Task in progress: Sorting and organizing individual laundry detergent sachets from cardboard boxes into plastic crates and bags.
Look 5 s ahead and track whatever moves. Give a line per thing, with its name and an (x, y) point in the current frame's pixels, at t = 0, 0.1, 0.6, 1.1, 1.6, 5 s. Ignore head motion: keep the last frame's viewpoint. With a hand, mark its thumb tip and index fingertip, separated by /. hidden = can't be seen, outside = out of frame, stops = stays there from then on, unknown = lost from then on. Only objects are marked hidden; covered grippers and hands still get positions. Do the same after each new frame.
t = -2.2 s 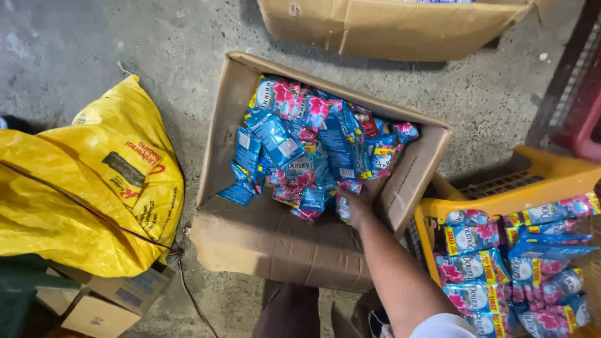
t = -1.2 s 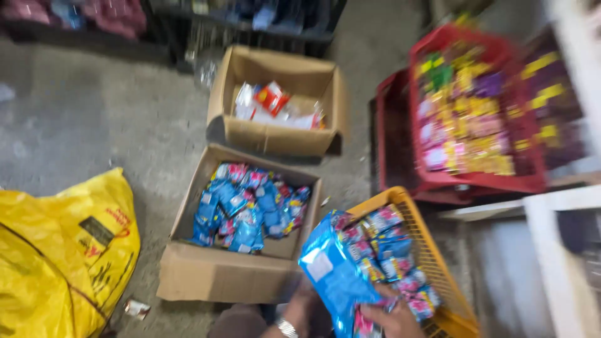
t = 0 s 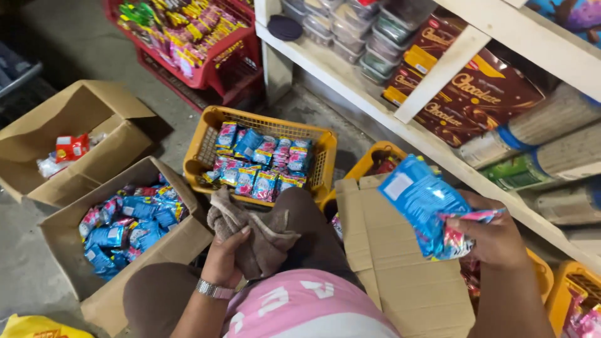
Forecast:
brown wiping cloth: (252, 237) (254, 239) (233, 244) (241, 230) (200, 243) (206, 263)
strip of blue Downy sachets: (427, 207) (435, 210) (420, 224) (413, 219) (413, 219) (401, 225)
left hand: (245, 231)/(245, 215) (246, 232)/(247, 216) (228, 239)/(228, 223) (239, 248)/(228, 219) (198, 236)/(189, 220) (187, 272)/(195, 262)
right hand: (451, 224)/(438, 207) (451, 219)/(446, 211) (442, 214)/(445, 210) (240, 222)/(221, 221) (231, 197)/(216, 196) (410, 207)/(420, 205)

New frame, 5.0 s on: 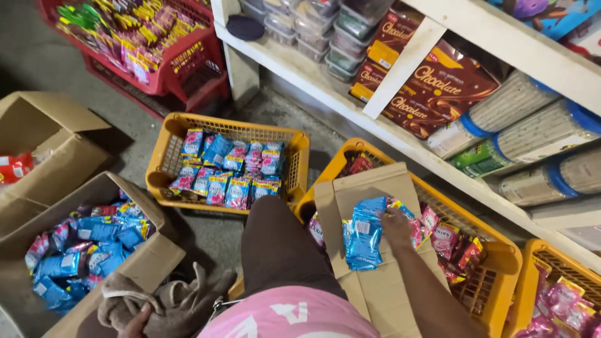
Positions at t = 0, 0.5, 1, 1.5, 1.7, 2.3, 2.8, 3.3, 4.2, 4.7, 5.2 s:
brown wiping cloth: (169, 302) (161, 308) (160, 312) (156, 317) (155, 315) (157, 315) (154, 315) (154, 314) (159, 314) (157, 313) (227, 271)
strip of blue Downy sachets: (371, 232) (361, 233) (350, 234) (352, 208) (357, 252) (358, 270) (356, 259) (352, 246) (346, 261) (353, 236) (248, 290)
left hand: (148, 317)/(156, 303) (144, 308)/(150, 293) (138, 313)/(142, 296) (136, 317)/(142, 299) (138, 314)/(142, 298) (138, 314)/(130, 292) (140, 314)/(131, 295) (138, 316)/(129, 297) (144, 314)/(132, 293) (141, 319)/(124, 297) (218, 289)/(206, 258)
right hand: (377, 214)/(386, 210) (391, 223)/(403, 218) (347, 196)/(360, 214) (368, 207)/(366, 202) (377, 244)/(368, 244) (377, 290)/(378, 270) (373, 285)/(368, 278) (363, 235)/(363, 227) (334, 257)/(356, 244) (360, 236)/(346, 225) (234, 260)/(218, 257)

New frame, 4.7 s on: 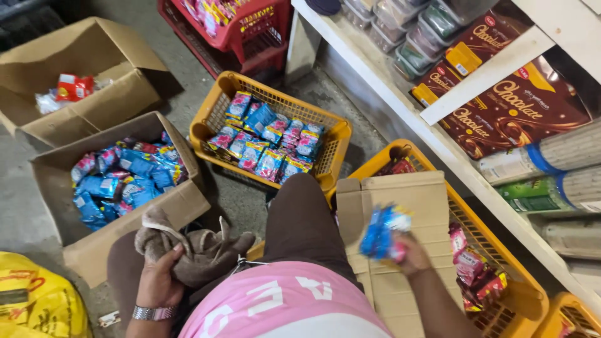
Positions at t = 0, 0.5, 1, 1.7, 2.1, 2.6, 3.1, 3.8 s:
brown wiping cloth: (193, 249) (271, 228) (192, 199) (183, 219) (252, 222) (203, 210) (222, 217) (226, 191)
strip of blue Downy sachets: (385, 235) (273, 255) (265, 233) (253, 243) (273, 250) (270, 208) (261, 215) (241, 143)
left hand: (179, 250)/(168, 226) (258, 242)/(257, 210) (214, 227)/(187, 202) (188, 229)/(183, 217) (260, 247)/(261, 213) (217, 222)/(207, 203) (240, 219)/(244, 214) (226, 193)/(226, 198)
right hand: (395, 236)/(381, 222) (271, 223)/(255, 215) (256, 241)/(246, 228) (247, 243)/(237, 227) (272, 201)/(252, 210) (293, 191)/(268, 199) (256, 209)/(254, 204) (237, 145)/(244, 136)

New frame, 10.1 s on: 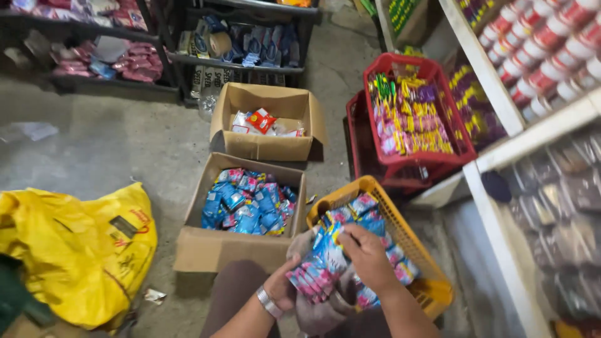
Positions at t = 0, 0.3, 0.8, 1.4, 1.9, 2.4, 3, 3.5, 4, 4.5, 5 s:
brown wiping cloth: (319, 296) (321, 322) (303, 323) (307, 319) (298, 317) outside (282, 318) (312, 332) (282, 313) (307, 333) (332, 335)
folded bundle of blue Downy sachets: (319, 263) (336, 307) (341, 335) (350, 320) (329, 327) (325, 311) outside outside outside outside (356, 330)
left hand: (296, 256)/(323, 264) (316, 316)/(332, 273) outside/(325, 279) outside/(321, 285) (312, 337)/(312, 295) outside (290, 313)/(295, 296) (298, 335)/(315, 315) (290, 307)/(293, 278) (314, 333)/(319, 302) outside/(336, 328)
right hand: (340, 237)/(339, 241) (346, 264)/(351, 264) (353, 280)/(353, 273) (375, 314)/(361, 288) (347, 306)/(333, 291) (323, 332)/(312, 325) outside/(296, 337) outside/(297, 327) outside/(308, 323) (416, 337)/(364, 321) (381, 320)/(348, 303)

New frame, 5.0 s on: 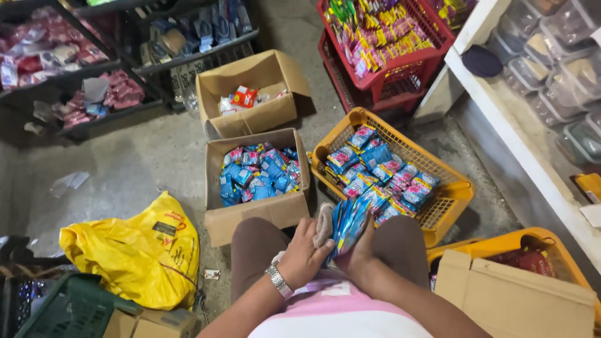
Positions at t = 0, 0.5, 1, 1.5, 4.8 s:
brown wiping cloth: (321, 230) (325, 227) (307, 219) (309, 214) hidden
folded bundle of blue Downy sachets: (349, 225) (314, 209) (361, 198) (394, 171) hidden
left hand: (330, 244)/(325, 225) (316, 237)/(317, 216) (308, 215)/(307, 202) (311, 214)/(309, 206) unknown
right hand: (369, 210)/(337, 207) (319, 214)/(310, 215) (368, 186)/(363, 187) (398, 165)/(402, 167) (272, 155)/(274, 144)

